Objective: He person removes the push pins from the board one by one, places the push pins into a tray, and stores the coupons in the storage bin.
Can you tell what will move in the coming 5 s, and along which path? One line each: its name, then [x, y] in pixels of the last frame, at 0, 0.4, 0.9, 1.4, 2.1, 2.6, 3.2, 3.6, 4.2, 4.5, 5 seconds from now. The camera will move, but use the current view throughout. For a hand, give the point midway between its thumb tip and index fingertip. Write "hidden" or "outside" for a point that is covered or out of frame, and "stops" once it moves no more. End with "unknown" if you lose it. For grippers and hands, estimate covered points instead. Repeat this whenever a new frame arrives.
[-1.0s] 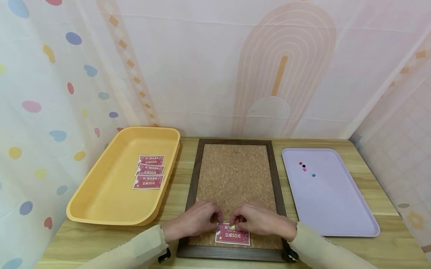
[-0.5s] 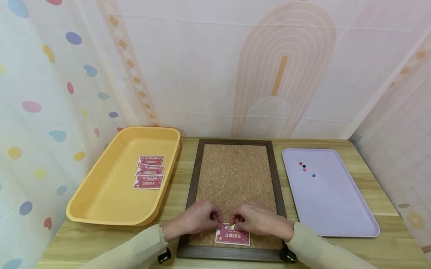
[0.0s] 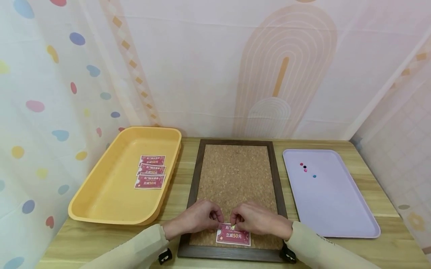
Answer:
red coupon with white border: [233, 235] [233, 235] [233, 235] [233, 235] [233, 235] [233, 233] [231, 220] [229, 208] [211, 187] [194, 176] [174, 172]
yellow push pin: [233, 227] [233, 227] [233, 227] [233, 227] [233, 227] [236, 219] [246, 198] [256, 188] [273, 177] [288, 174] [304, 172]
left hand: [211, 225] [212, 225] [212, 224] [212, 224] [212, 224] [212, 220] [209, 208] [204, 198] [185, 179] [168, 170] [149, 165]
right hand: [225, 226] [225, 226] [225, 226] [225, 227] [226, 227] [228, 216] [236, 197] [246, 186] [264, 176] [278, 173] [293, 170]

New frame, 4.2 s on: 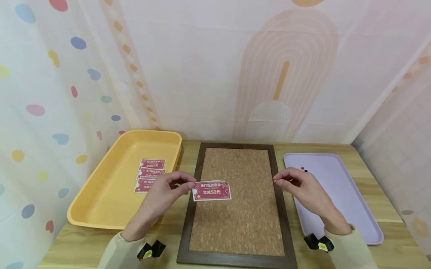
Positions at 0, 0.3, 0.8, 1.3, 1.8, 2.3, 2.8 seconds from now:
red coupon with white border: [211, 191] [194, 180] [174, 176] [160, 178] [150, 179] [146, 182] [148, 184]
yellow push pin: [273, 181] [289, 178] [305, 176] [309, 175] [311, 176] [312, 176] [311, 186]
left hand: [185, 183] [168, 174] [149, 168] [139, 168] [131, 170] [127, 174] [129, 177]
right hand: [265, 180] [279, 177] [294, 174] [300, 174] [302, 175] [301, 175] [302, 185]

